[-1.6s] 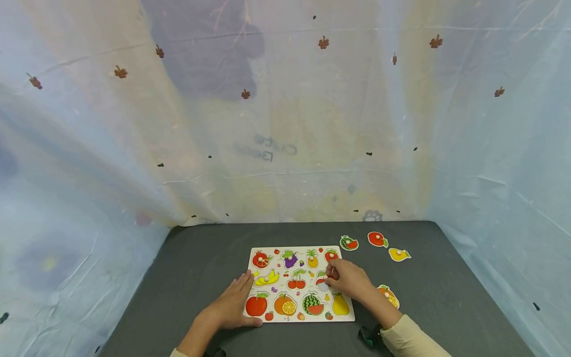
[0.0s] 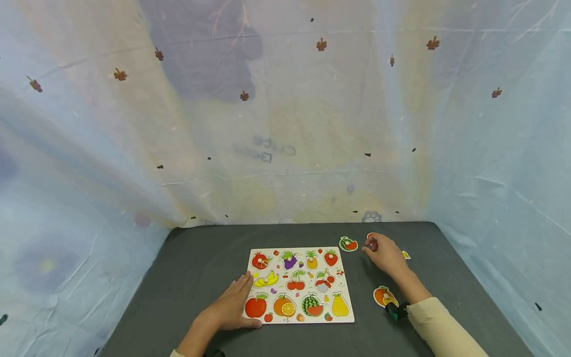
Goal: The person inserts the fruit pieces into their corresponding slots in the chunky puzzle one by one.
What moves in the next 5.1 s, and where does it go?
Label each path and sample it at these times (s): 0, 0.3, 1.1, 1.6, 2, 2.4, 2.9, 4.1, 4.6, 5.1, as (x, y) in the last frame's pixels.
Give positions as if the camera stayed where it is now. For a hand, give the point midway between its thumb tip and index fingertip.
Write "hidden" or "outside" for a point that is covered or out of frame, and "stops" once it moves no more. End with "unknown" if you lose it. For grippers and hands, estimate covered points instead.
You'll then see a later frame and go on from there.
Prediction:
red apple puzzle piece: (374, 240) (374, 240) (376, 239) (376, 240) (376, 240) (375, 240) (374, 242) (346, 248) (328, 257) (309, 270)
right hand: (362, 250) (370, 245) (376, 242) (375, 241) (376, 241) (375, 242) (374, 243) (345, 250) (326, 259) (307, 273)

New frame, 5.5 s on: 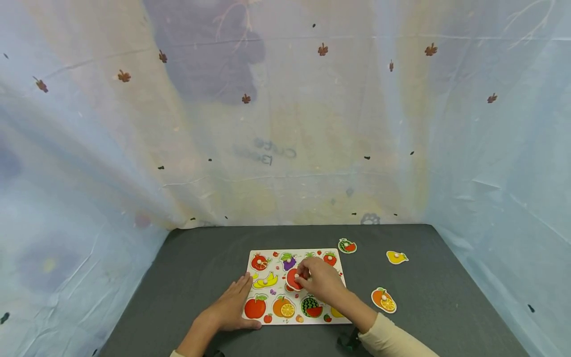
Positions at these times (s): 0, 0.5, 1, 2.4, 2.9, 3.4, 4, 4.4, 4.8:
red apple puzzle piece: (295, 279) (285, 287) (273, 293) (257, 305) stops
right hand: (294, 282) (282, 288) (270, 294) (254, 306) (251, 308) (250, 308) (250, 309) (255, 309) (263, 305)

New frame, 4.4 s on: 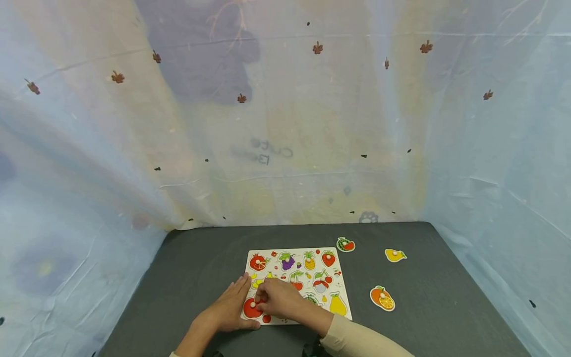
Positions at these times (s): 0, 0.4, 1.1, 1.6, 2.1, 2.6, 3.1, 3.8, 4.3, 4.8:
orange fruit puzzle piece: (383, 298) (383, 298) (383, 298) (383, 298) (383, 298) (383, 298) (383, 298) (383, 298) (381, 298) (363, 291)
right hand: (253, 309) (261, 306) (288, 296) (315, 289) (338, 285) (361, 287) (375, 293) (380, 301) (378, 299) (360, 294)

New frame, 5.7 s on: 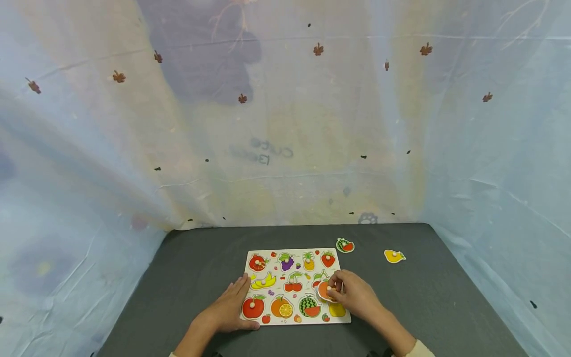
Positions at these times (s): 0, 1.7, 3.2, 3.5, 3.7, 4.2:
orange fruit puzzle piece: (329, 292) (284, 304) stops
right hand: (325, 294) (281, 307) (281, 310) (287, 305) (296, 296) (312, 276)

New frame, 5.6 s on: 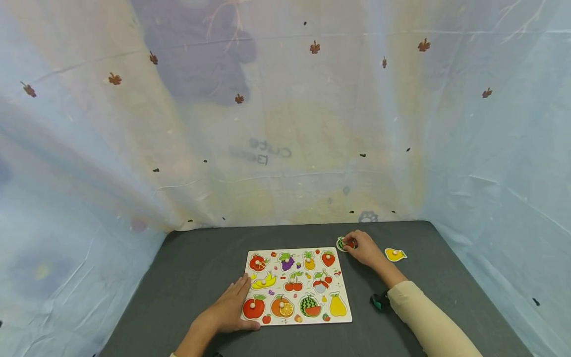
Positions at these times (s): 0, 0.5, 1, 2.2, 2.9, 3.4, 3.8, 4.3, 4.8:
watermelon puzzle piece: (345, 244) (345, 244) (346, 244) (347, 252) (336, 265) (329, 274) (323, 281) (317, 290) (311, 302)
right hand: (341, 247) (340, 246) (341, 246) (344, 254) (333, 267) (325, 277) (320, 283) (312, 292) (306, 302)

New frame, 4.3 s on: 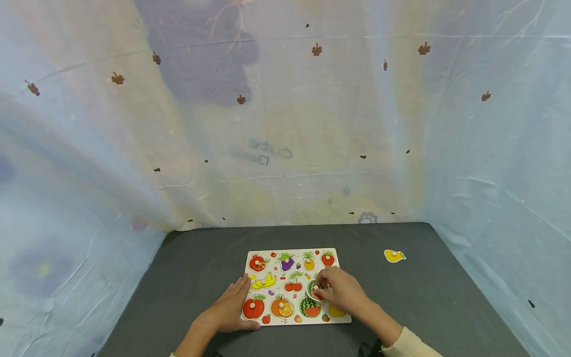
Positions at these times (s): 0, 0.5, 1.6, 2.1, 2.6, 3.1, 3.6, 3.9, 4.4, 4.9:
watermelon puzzle piece: (317, 291) (310, 302) (310, 306) stops
right hand: (312, 292) (306, 302) (303, 309) (304, 310) (312, 307) (331, 294) (351, 276) (362, 267) (377, 255) (388, 251)

